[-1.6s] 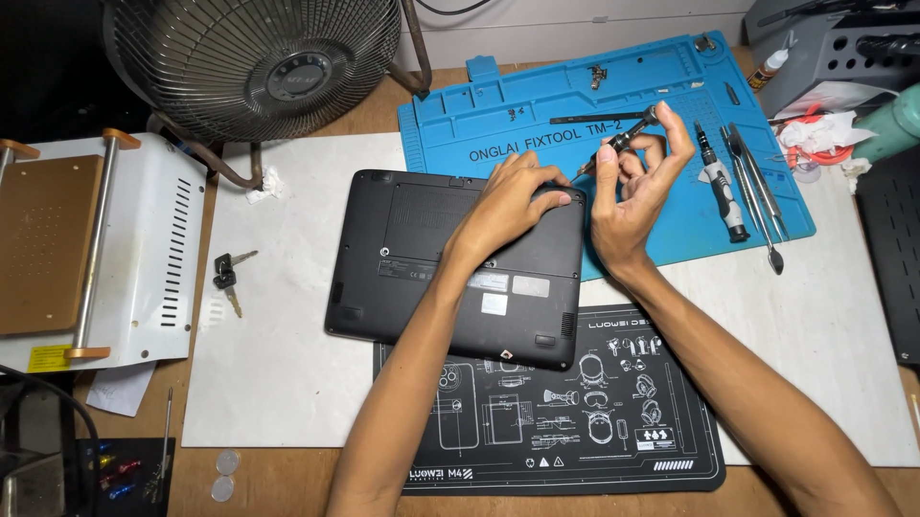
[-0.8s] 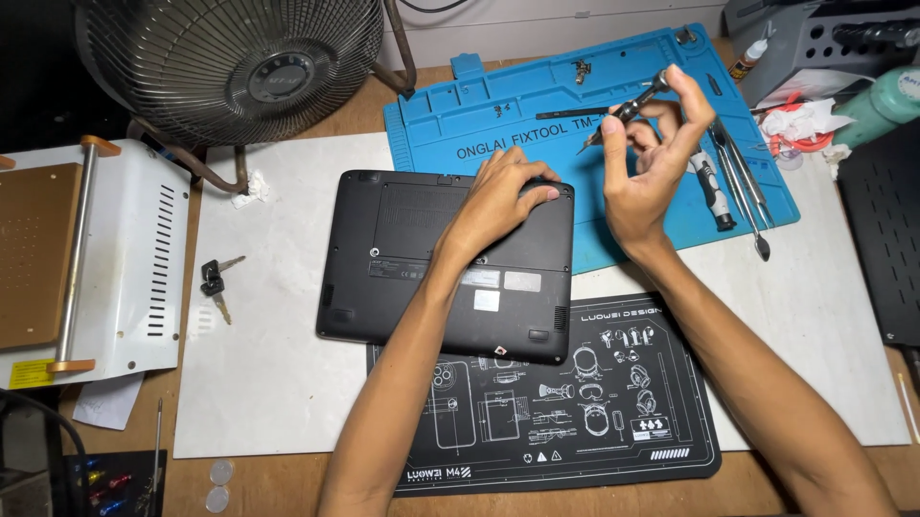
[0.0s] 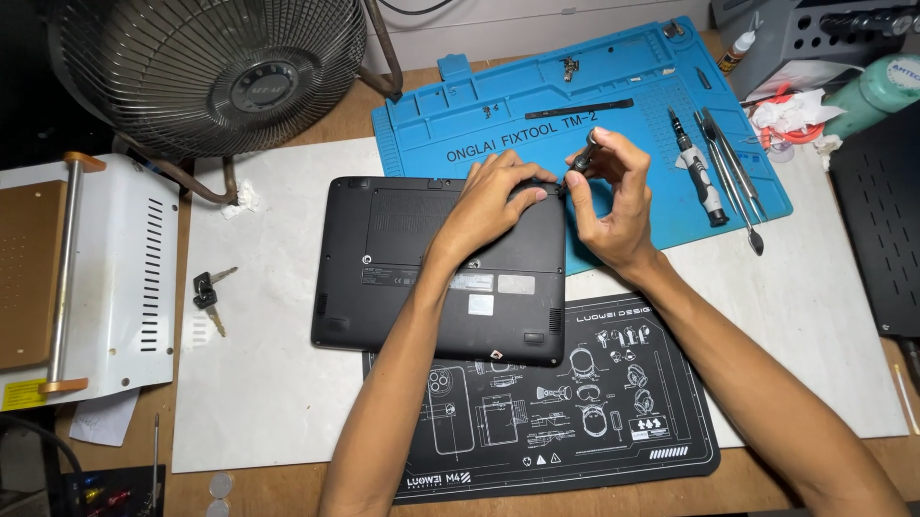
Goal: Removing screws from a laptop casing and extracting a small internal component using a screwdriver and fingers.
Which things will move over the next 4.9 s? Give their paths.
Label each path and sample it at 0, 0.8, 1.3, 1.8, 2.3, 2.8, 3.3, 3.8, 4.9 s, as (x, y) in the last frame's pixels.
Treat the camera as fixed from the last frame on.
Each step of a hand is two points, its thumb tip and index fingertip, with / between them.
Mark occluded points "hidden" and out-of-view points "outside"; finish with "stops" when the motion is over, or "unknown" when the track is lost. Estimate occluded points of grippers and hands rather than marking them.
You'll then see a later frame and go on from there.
right hand: (573, 171)/(602, 128) (569, 175)/(594, 136) (564, 176)/(600, 142) (564, 176)/(596, 140) (559, 182)/(592, 152) (564, 175)/(596, 143) (569, 172)/(598, 137) (568, 175)/(595, 139) (569, 180)/(590, 146)

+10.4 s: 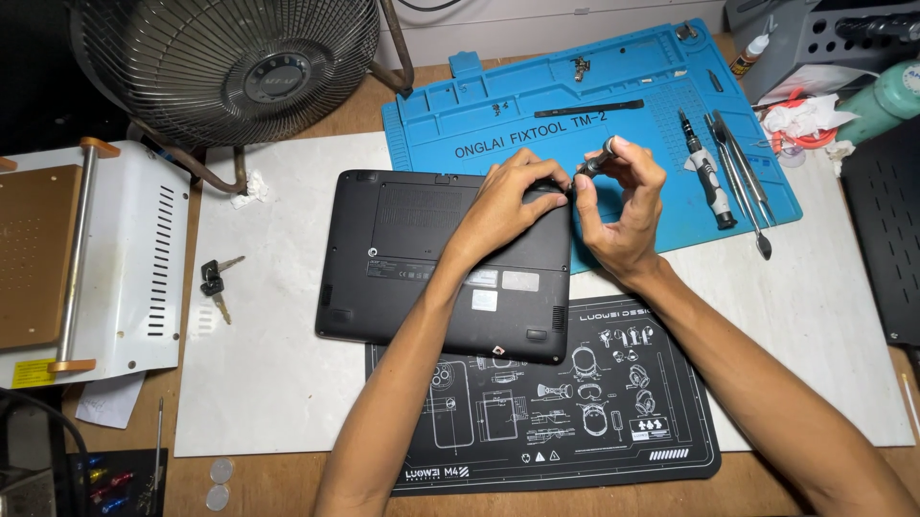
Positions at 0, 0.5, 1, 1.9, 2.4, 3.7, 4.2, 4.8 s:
black precision screwdriver: (592, 164) (592, 162) (590, 159) (592, 157) (596, 160) (601, 155) (613, 148) (620, 143)
left hand: (565, 203)/(569, 190) (562, 200)/(563, 194) (555, 193)/(558, 191) (557, 188)/(558, 185) (557, 184)/(558, 182) (556, 181)/(555, 178) (504, 129)/(509, 129) (543, 149)/(539, 145)
right hand: (584, 178)/(618, 140) (580, 176)/(619, 136) (576, 175)/(619, 131) (579, 171)/(626, 127) (584, 172)/(634, 134) (588, 165)/(649, 126) (595, 161)/(654, 121) (604, 153)/(663, 116)

